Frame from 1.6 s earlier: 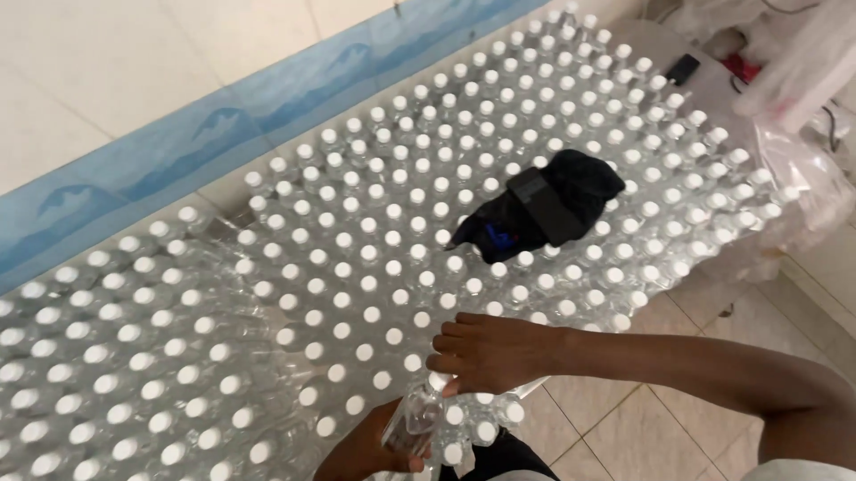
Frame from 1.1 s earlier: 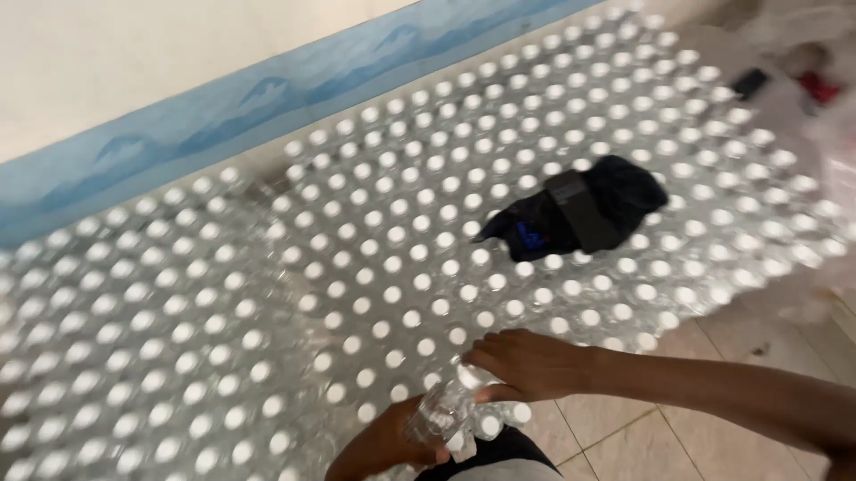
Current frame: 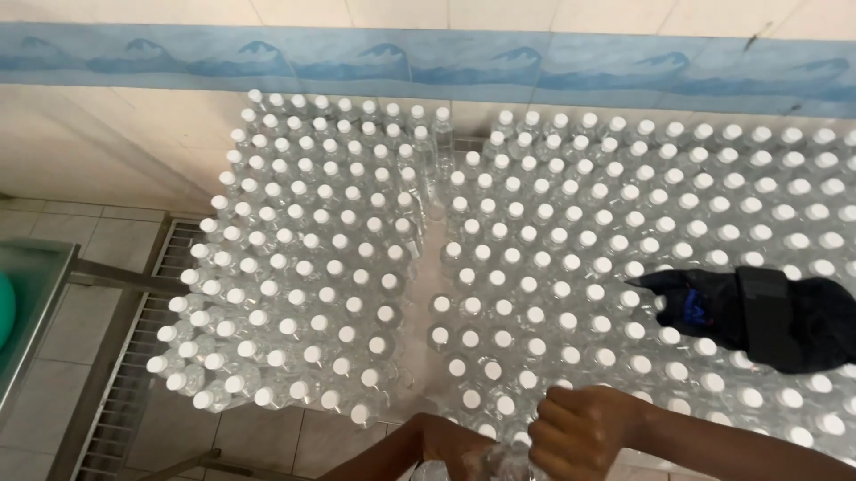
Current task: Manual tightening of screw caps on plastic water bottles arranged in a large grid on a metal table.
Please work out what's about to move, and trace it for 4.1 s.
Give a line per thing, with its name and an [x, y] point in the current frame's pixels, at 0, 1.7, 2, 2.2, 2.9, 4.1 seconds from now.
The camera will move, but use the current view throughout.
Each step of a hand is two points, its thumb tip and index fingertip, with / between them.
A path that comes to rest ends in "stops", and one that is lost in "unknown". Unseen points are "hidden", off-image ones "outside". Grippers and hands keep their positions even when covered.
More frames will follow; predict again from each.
clear water bottle with white cap: [498, 465] [452, 149] [449, 152] [449, 147] [452, 158] [452, 158]
clear water bottle with white cap: [472, 167] hidden hidden hidden [471, 153] [521, 349]
right hand: [539, 472]/[563, 453] [449, 135]/[457, 130] [446, 152]/[450, 133] [447, 154]/[452, 122] [470, 150]/[482, 139] [596, 315]/[579, 312]

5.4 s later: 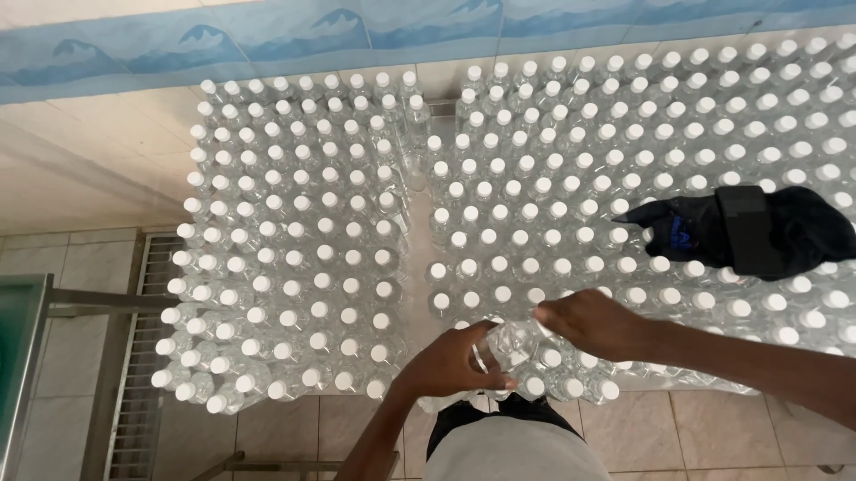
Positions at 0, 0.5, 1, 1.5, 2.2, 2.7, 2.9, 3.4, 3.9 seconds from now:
clear water bottle with white cap: [492, 354] [489, 385] [493, 413] [510, 426] [465, 276] [398, 111] [402, 121] [403, 140] [380, 131]
left hand: [515, 385]/[506, 325] [501, 415]/[512, 355] [476, 444]/[503, 440] [478, 447]/[503, 443] [470, 299]/[463, 249] [337, 294]/[280, 257] [339, 350]/[284, 324] [338, 340]/[291, 308] [370, 335]/[333, 296]
right hand: [538, 313]/[569, 336] [552, 374]/[550, 345] [547, 439]/[530, 380] [577, 431]/[589, 414] [501, 238]/[497, 244] [386, 90]/[399, 75] [389, 92]/[405, 82] [390, 129]/[395, 108] [428, 133]/[427, 121]

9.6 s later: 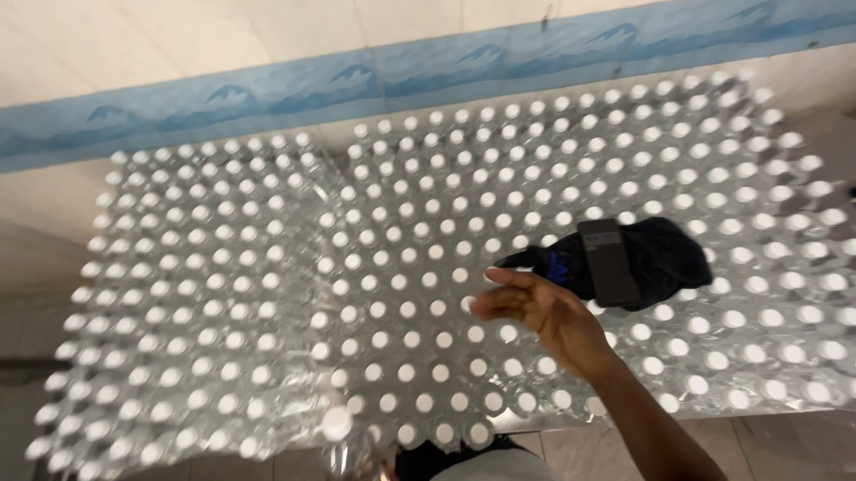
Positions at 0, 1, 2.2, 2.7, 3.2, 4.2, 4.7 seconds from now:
clear water bottle with white cap: [350, 452] [396, 417] [369, 379] [380, 377] [389, 434] [359, 362] [292, 251]
left hand: [340, 448]/[360, 432] [404, 459]/[377, 398] [385, 394]/[379, 392] [386, 409]/[377, 387] outside/[389, 449] [323, 401]/[316, 367] [283, 284]/[249, 245]
right hand: [541, 294]/[488, 278] [414, 376]/[436, 367] [432, 311]/[448, 328] [398, 328]/[402, 324] [422, 425]/[404, 376] [381, 316]/[402, 329] [280, 219]/[300, 223]

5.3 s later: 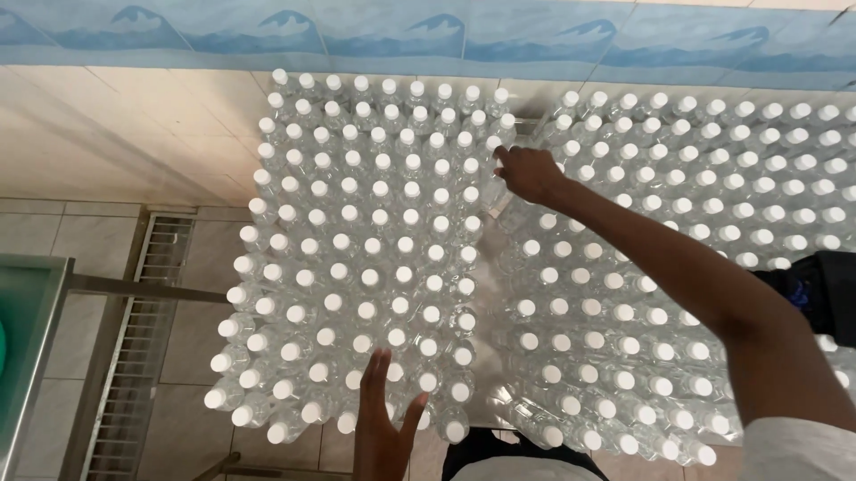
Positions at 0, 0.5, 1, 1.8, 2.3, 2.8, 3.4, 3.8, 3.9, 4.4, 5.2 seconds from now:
clear water bottle with white cap: hidden hidden [547, 214] [633, 361] [652, 377] [633, 388] [634, 434] [618, 430] [621, 440] outside [577, 328]
left hand: [423, 394]/[386, 349] [421, 393]/[390, 349] [518, 355]/[490, 300] [658, 354]/[640, 351] [684, 380]/[659, 369] [667, 392]/[644, 375] outside/[646, 435] [652, 475]/[635, 426] outside/[634, 441] outside [571, 361]/[564, 314]
right hand: [496, 169]/[500, 156] [511, 186]/[531, 184] [543, 212]/[548, 190] [726, 311]/[702, 297] [705, 317]/[683, 306] [697, 326]/[676, 313] [704, 416]/[697, 387] [693, 398]/[674, 375] [696, 434]/[669, 380] outside/[719, 454] [615, 280]/[612, 301]

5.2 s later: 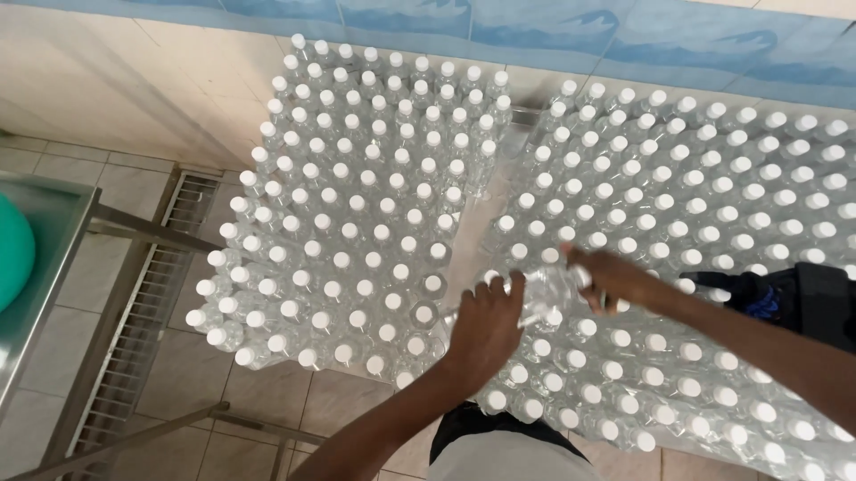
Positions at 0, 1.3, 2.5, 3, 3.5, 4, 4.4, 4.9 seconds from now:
clear water bottle with white cap: [532, 298] [481, 189] stops
clear water bottle with white cap: [503, 235] [519, 185] [552, 312] [581, 325] [587, 348] [572, 391] [587, 377] [613, 385]
left hand: [514, 322]/[511, 275] [429, 376]/[403, 330] [570, 321]/[567, 313] [623, 337]/[604, 323] [616, 379]/[602, 349] [580, 431]/[584, 400] [601, 416]/[599, 383] [633, 422]/[616, 378]
right hand: [567, 251]/[567, 275] [513, 177]/[524, 178] [603, 254]/[596, 234] [671, 308]/[657, 299] [670, 316]/[644, 280] [649, 379]/[677, 379] [679, 393]/[665, 348] [692, 369]/[694, 396]

